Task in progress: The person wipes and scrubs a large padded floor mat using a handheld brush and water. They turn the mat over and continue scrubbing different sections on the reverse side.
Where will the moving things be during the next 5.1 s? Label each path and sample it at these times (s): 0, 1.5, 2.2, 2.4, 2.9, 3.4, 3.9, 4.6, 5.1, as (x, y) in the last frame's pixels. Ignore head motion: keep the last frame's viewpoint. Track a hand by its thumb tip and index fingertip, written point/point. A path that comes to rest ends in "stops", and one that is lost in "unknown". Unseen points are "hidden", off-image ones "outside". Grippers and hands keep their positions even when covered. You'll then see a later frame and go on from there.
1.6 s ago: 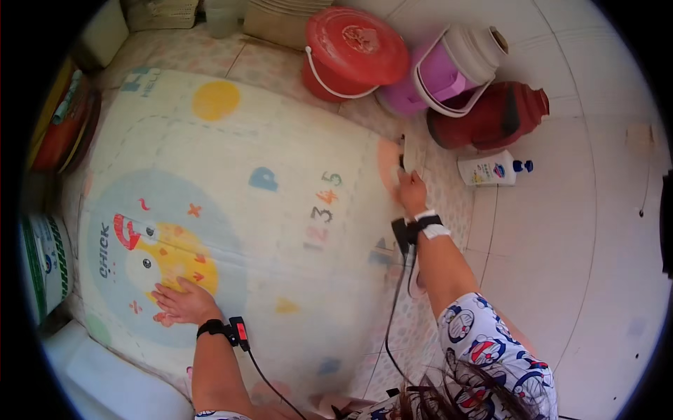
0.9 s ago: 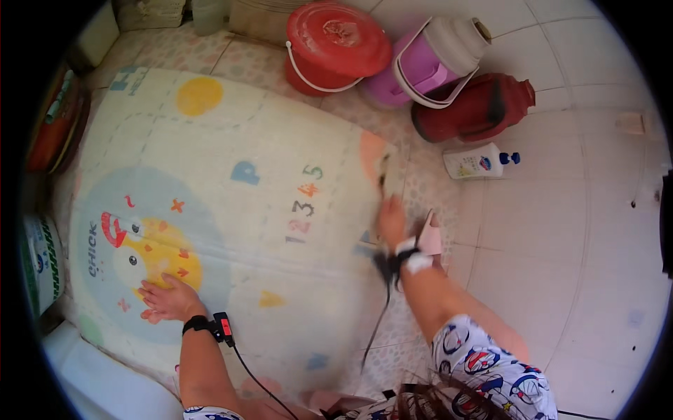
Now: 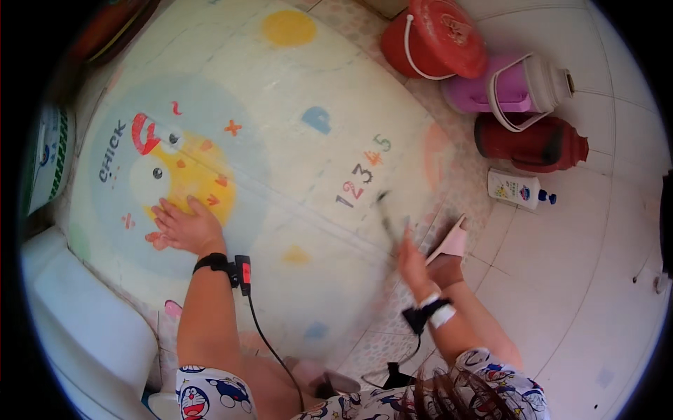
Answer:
white long-handled scrub brush: (396, 220) (235, 62) (213, 22) outside (203, 6) (230, 144) (236, 157) (298, 176) (259, 157)
left hand: (189, 198)/(161, 199) (199, 205)/(168, 203) (208, 197)/(174, 199) (211, 197)/(176, 199) (213, 195)/(176, 197) (209, 207)/(178, 206) (207, 207)/(178, 205) (205, 206)/(180, 200) (202, 207)/(173, 202)
right hand: (401, 249)/(409, 228) (255, 74)/(252, 56) (229, 23)/(237, 27) outside/(244, 4) (210, 18)/(217, 17) (260, 136)/(240, 122) (270, 153)/(242, 139) (315, 147)/(285, 144) (294, 143)/(262, 129)

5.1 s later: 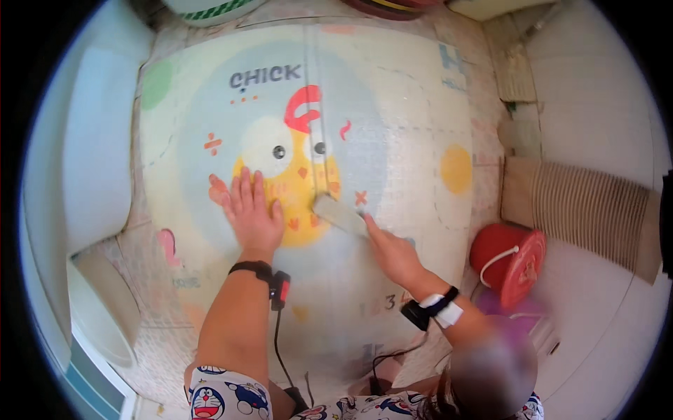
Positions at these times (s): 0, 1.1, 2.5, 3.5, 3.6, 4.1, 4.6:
white long-handled scrub brush: (349, 220) (346, 313) (354, 341) (312, 151) (278, 140) (320, 107) (290, 105)
left hand: (276, 203)/(261, 173) (248, 196)/(238, 159) unknown
right hand: (379, 239)/(373, 209) (337, 335)/(353, 323) (348, 359)/(362, 346) (298, 199)/(307, 205) (268, 186)/(282, 191) (300, 141)/(306, 140) (284, 130)/(294, 143)

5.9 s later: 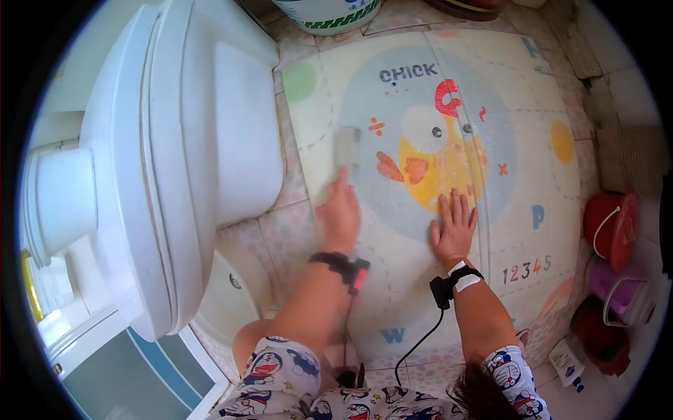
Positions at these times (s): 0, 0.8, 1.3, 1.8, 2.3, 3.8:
white long-handled scrub brush: (345, 161) (332, 200) (342, 186) (333, 183) (334, 183) (305, 142)
left hand: (353, 194)/(344, 171) (338, 226)/(328, 202) (344, 221)/(332, 208) (343, 217)/(338, 213) (345, 213)/(344, 217) (314, 162)/(320, 177)

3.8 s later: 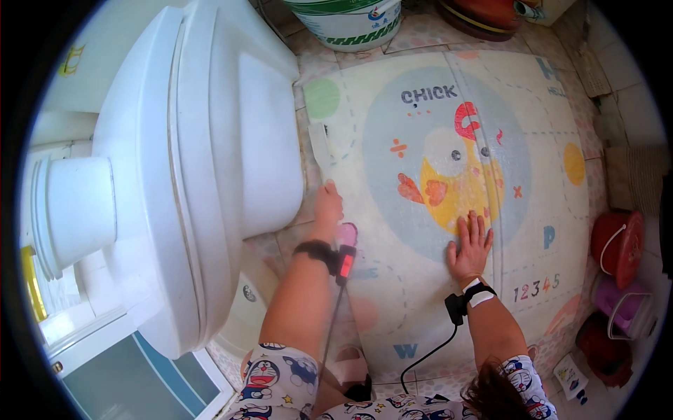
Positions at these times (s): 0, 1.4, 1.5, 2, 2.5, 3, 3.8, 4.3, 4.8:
white long-handled scrub brush: (323, 160) (316, 169) (315, 159) (323, 176) (317, 159) (308, 136) (340, 98) (327, 152) (300, 134)
left hand: (331, 181)/(336, 195) (335, 197)/(336, 209) (329, 187)/(335, 201) (337, 206)/(338, 213) (333, 192)/(339, 202) (319, 156)/(325, 172) (348, 107)/(355, 123) (346, 159)/(350, 174) (315, 160)/(325, 176)

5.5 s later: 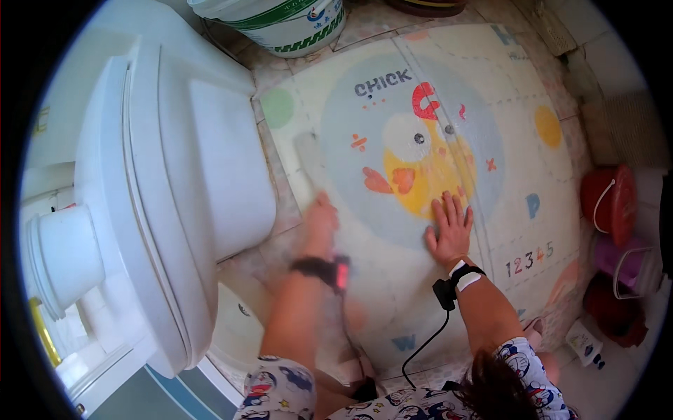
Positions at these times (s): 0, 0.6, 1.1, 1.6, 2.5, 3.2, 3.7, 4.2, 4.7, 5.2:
white long-handled scrub brush: (314, 170) (385, 216) (392, 163) (445, 244) (352, 257) (367, 305) (380, 328) (388, 332) (393, 352) (394, 351)
left hand: (315, 194)/(323, 212) (366, 249)/(354, 242) (336, 276)/(323, 244) (326, 274)/(324, 247) (322, 277)/(329, 273) (306, 295)/(314, 290) (307, 297)/(315, 293) (308, 296)/(318, 292) (306, 294)/(319, 291) (313, 292)/(326, 289)
right hand: (427, 229)/(431, 202) (429, 223)/(436, 198) (399, 182)/(403, 165) (459, 257)/(454, 239) (380, 268)/(368, 251) (380, 296)/(363, 284) (395, 318)/(380, 304) (407, 324)/(393, 310) (413, 338)/(396, 331) (419, 340)/(399, 335)

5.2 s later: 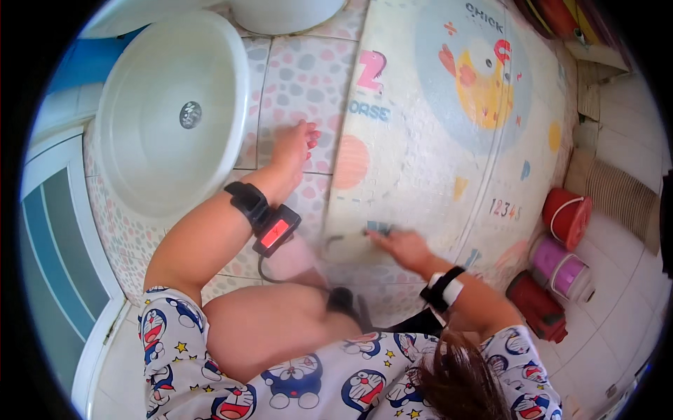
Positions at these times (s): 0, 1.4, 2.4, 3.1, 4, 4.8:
white long-handled scrub brush: (357, 244) (379, 209) (497, 109) (487, 126) (482, 168) (544, 165)
left hand: (307, 121)/(319, 127) (377, 142)/(386, 112) (407, 166)/(422, 109) (406, 161)/(415, 108) (437, 149)/(431, 83) (439, 152)/(434, 85)
right hand: (391, 238)/(371, 224) (410, 223)/(409, 199) (495, 129)/(504, 124) (485, 141)/(492, 134) (485, 177)/(492, 164) (537, 162)/(533, 165)

